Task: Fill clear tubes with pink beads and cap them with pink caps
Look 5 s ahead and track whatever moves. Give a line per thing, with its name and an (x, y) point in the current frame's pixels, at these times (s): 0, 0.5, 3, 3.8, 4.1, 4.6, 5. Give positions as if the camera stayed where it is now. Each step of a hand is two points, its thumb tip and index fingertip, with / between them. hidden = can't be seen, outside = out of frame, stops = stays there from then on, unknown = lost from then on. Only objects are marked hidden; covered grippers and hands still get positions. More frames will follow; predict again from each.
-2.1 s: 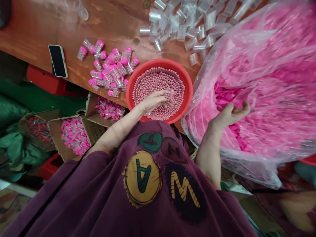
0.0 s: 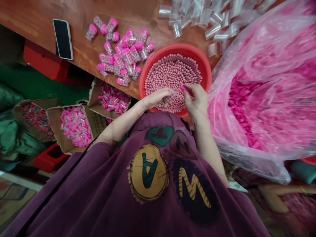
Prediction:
clear tube with pink beads: hidden hidden (163, 91) (172, 89) hidden hidden hidden
left hand: (173, 93)/(173, 96) (182, 92)/(177, 95) unknown
right hand: (181, 91)/(179, 86) (181, 89)/(178, 87) (160, 94)/(166, 87) (172, 78)/(175, 88) (172, 80)/(174, 88) (193, 84)/(191, 84) (231, 79)/(232, 81)

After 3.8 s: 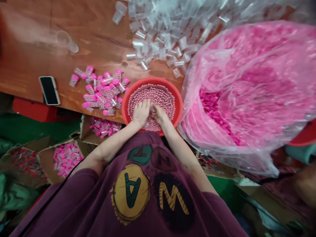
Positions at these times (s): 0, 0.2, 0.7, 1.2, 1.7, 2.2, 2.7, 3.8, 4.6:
clear tube with pink beads: (153, 109) hidden hidden hidden (159, 104) (158, 109) (150, 115) (151, 117) (154, 120)
pink cap: hidden hidden hidden hidden hidden (163, 99) (151, 107) (151, 111) (158, 114)
left hand: (147, 109)/(148, 102) (148, 107)/(148, 106) (147, 103)/(147, 104) (156, 102)/(157, 104) (160, 106)/(161, 103) (159, 111)/(160, 107) (151, 109)/(154, 110) (157, 112)/(155, 115) (156, 112)/(158, 116)
right hand: (149, 100)/(154, 108) (150, 102)/(153, 108) (167, 103)/(166, 103) (198, 90)/(200, 92) (202, 102)/(203, 101) (167, 105)/(160, 96) (157, 111)/(153, 108) (153, 117)/(151, 114) (146, 127)/(152, 109)

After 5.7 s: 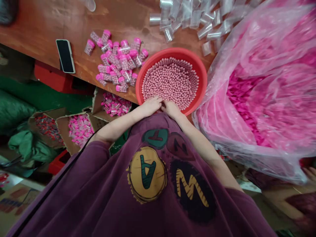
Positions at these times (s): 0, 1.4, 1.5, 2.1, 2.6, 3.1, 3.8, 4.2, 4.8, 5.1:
pink cap: hidden hidden hidden (195, 85) (174, 89) (172, 89) (173, 91) (175, 92) (175, 97) (176, 95)
left hand: (157, 103)/(161, 104) (170, 95)/(172, 95) (176, 97)/(175, 95) (173, 93)/(178, 93) (173, 90)/(173, 97) (171, 95)/(171, 96) (180, 91)/(171, 98) (183, 98)/(175, 99) (184, 103)/(175, 100) (183, 96)/(176, 99)
right hand: (160, 107)/(160, 106) (254, 81)/(245, 84) (254, 79)/(244, 82) (195, 88)/(191, 80) (175, 90)/(170, 87) (173, 90)/(170, 88) (175, 93)/(171, 90) (177, 94)/(173, 91) (177, 102)/(172, 97) (182, 95)/(196, 85)

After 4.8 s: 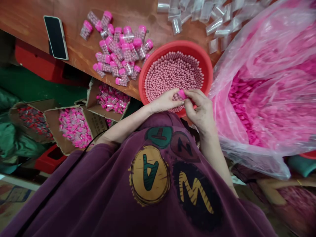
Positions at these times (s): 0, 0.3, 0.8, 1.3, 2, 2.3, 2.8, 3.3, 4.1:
clear tube with pink beads: (177, 97) (178, 95) (175, 94) (174, 96) (166, 98) (166, 98) (166, 97) (167, 100) (169, 76)
pink cap: (182, 94) (183, 93) (179, 89) (177, 92) (169, 94) (169, 94) (169, 95) (170, 96) (171, 68)
left hand: (190, 101)/(181, 98) (191, 94)/(182, 97) (187, 91)/(177, 97) (181, 92)/(176, 98) (174, 94)/(168, 99) (172, 95)/(169, 98) (175, 97)/(172, 96) (173, 95)/(171, 96) (173, 70)/(174, 68)
right hand: (184, 100)/(178, 94) (190, 92)/(203, 83) (167, 102)/(177, 86) (165, 100)/(175, 86) (161, 99)/(167, 93) (160, 99)/(165, 94) (174, 92)/(173, 91) (163, 106)/(166, 93) (161, 84)/(166, 62)

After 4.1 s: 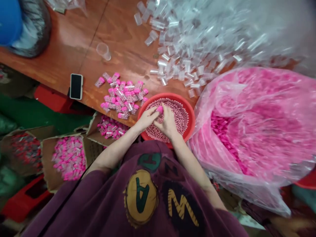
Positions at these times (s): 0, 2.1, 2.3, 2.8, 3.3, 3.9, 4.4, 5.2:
bunch of empty clear tubes: hidden (204, 55) (204, 68) (158, 125) (157, 131) stops
clear tube with pink beads: hidden hidden hidden hidden (159, 120) (161, 113) (162, 116) (164, 122)
left hand: (161, 112)/(162, 109) (197, 59)/(191, 57) (196, 76)/(190, 71) (156, 121)/(156, 124) (157, 123)/(159, 118) (156, 109)/(160, 108) (166, 118)/(171, 117) (164, 115)/(168, 123)
right hand: (153, 119)/(156, 105) (194, 69)/(189, 65) (189, 89)/(186, 82) (160, 129)/(159, 129) (163, 119)/(164, 120) (156, 119)/(155, 117) (160, 129)/(159, 127) (168, 120)/(165, 117)

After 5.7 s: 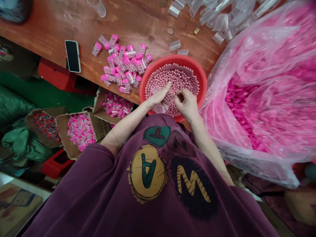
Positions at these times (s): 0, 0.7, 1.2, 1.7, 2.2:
clear tube with pink beads: (167, 98) (167, 100) (175, 101) (185, 94) (180, 93)
left hand: (173, 79)/(173, 99) (171, 89)/(168, 98) (184, 92)/(177, 100) (187, 96)/(188, 91) (181, 94)/(182, 90)
right hand: (173, 97)/(174, 97) (182, 97)/(181, 95) (226, 99)/(227, 96) (209, 89)/(205, 87) unknown

